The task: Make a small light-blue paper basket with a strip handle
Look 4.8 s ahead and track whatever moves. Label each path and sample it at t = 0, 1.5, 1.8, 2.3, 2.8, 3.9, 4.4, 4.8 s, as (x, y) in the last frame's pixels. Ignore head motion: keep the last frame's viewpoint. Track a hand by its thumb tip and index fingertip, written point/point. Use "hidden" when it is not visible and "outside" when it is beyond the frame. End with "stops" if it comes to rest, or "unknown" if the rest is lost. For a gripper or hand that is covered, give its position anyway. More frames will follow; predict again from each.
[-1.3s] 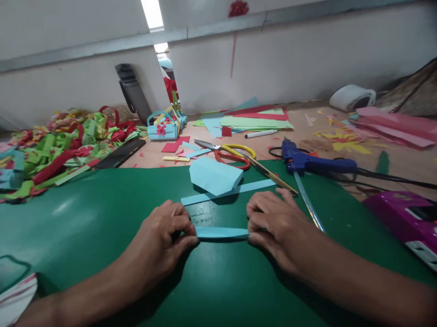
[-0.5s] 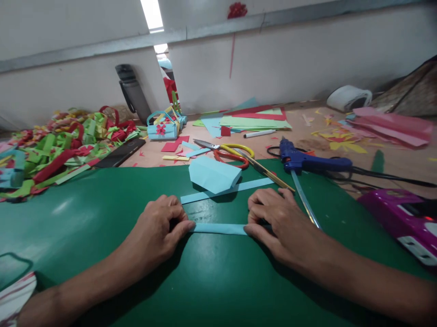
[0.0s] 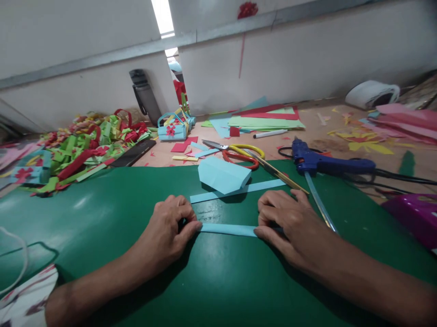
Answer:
folded light-blue paper strip: (228, 230) (225, 231) (232, 231) (244, 228) (249, 217) (268, 217) (281, 197) (262, 215)
left hand: (199, 220)/(191, 231) (174, 242)/(188, 234) (212, 242)/(220, 230) (222, 235)/(223, 236) (215, 214)/(222, 222) (234, 211)/(229, 226) (194, 187)/(195, 197) (237, 215)/(240, 221)
right hand: (257, 224)/(267, 235) (260, 228)/(265, 233) (260, 227)/(264, 233) (273, 235)/(272, 239) (285, 218)/(278, 232) (302, 226)/(286, 236) (317, 209)/(296, 215) (301, 224)/(282, 233)

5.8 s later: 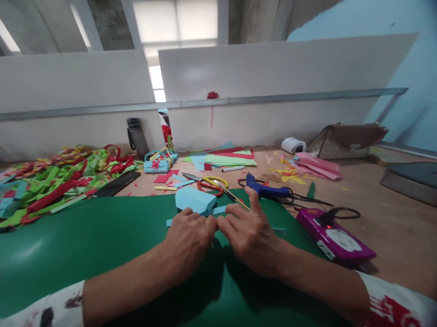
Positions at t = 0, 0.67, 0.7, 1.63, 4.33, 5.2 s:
folded light-blue paper strip: (218, 228) (206, 218) (206, 219) (199, 215) (207, 227) (207, 227)
light-blue folded paper basket body: (195, 200) (195, 200) (195, 200) (195, 200) (203, 220) (205, 207)
left hand: (205, 228)/(207, 236) (163, 223)/(170, 235) (162, 223)/(167, 236) unknown
right hand: (227, 223)/(225, 235) (243, 208)/(238, 223) (244, 208)/(238, 222) (254, 224)/(244, 227) (236, 226)/(221, 224) (235, 206)/(229, 199)

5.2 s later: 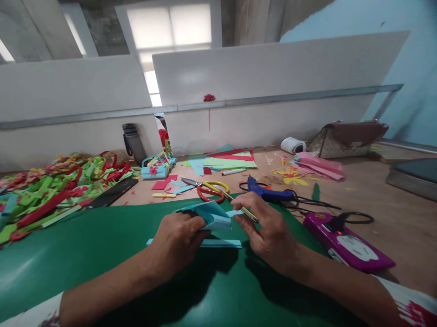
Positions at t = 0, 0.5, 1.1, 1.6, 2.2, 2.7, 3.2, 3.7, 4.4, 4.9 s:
light-blue folded paper basket body: (206, 216) (203, 215) (204, 214) (201, 214) (208, 207) (208, 207) (209, 207) (207, 206) (206, 205) (187, 197)
left hand: (208, 230)/(208, 237) (207, 231)/(207, 238) (207, 230)/(217, 225) (212, 227)/(220, 225) (220, 223)/(227, 231) (211, 229)/(224, 230) (213, 229)/(223, 229) (214, 225)/(222, 226) (215, 219)/(221, 217) (195, 213)/(199, 206)
right hand: (238, 215)/(231, 208) (228, 227)/(227, 225) (229, 228)/(227, 230) (229, 229)/(224, 233) (225, 224)/(228, 235) (220, 222)/(225, 231) (223, 221)/(226, 232) (225, 222)/(228, 234) (241, 202)/(235, 203) (270, 196)/(261, 193)

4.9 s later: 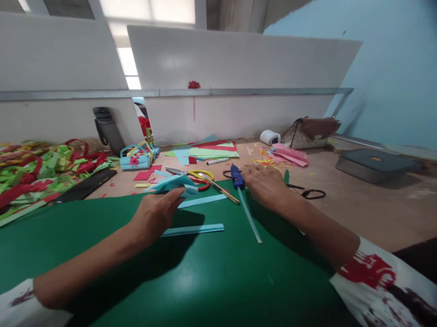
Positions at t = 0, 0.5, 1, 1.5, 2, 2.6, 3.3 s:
folded light-blue paper strip: (179, 232) (179, 231) (177, 238) (174, 240) (173, 225) (223, 228) (204, 248)
light-blue folded paper basket body: (174, 184) (160, 194) (163, 195) (163, 192) (158, 187) (170, 189) (188, 182)
left hand: (182, 199)/(186, 193) (167, 203)/(176, 200) (169, 206)/(180, 201) (171, 207)/(181, 199) (169, 200)/(176, 194) (176, 201)/(187, 196) (198, 196)/(207, 185)
right hand: (250, 181)/(242, 179) (214, 230)/(216, 226) (214, 231)/(218, 228) (217, 237)/(218, 243) (212, 199)/(211, 201) (221, 200)/(224, 206) (208, 216)/(203, 214)

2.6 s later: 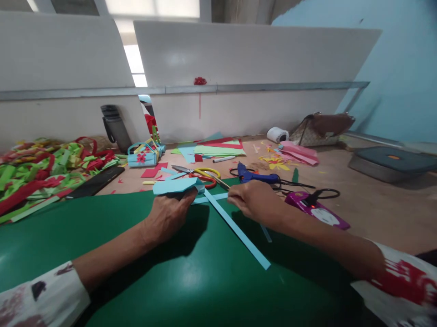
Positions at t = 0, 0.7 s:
folded light-blue paper strip: (234, 226) (214, 245)
light-blue folded paper basket body: (179, 186) (196, 180)
left hand: (185, 198)/(196, 193) (206, 193)/(215, 182)
right hand: (230, 198)/(232, 204) (216, 214)/(211, 211)

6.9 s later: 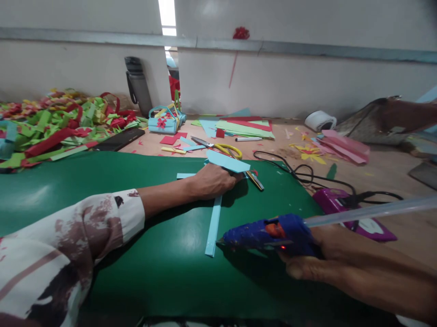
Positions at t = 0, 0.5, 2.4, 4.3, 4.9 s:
folded light-blue paper strip: (216, 213) (216, 213) (216, 213) (413, 104) (282, 158)
light-blue folded paper basket body: (228, 163) (228, 163) (227, 162) (218, 130) (224, 144)
blue hot glue gun: (274, 235) (278, 238) (309, 176) (331, 158) (331, 158)
left hand: (237, 177)/(243, 174) (237, 177)/(243, 172) (238, 177)/(241, 173) (225, 144)/(226, 150) (233, 156)/(229, 163)
right hand: (281, 264)/(289, 265) (286, 268)/(286, 269) (312, 185)/(298, 164) (331, 123)/(306, 135) (283, 147)/(269, 141)

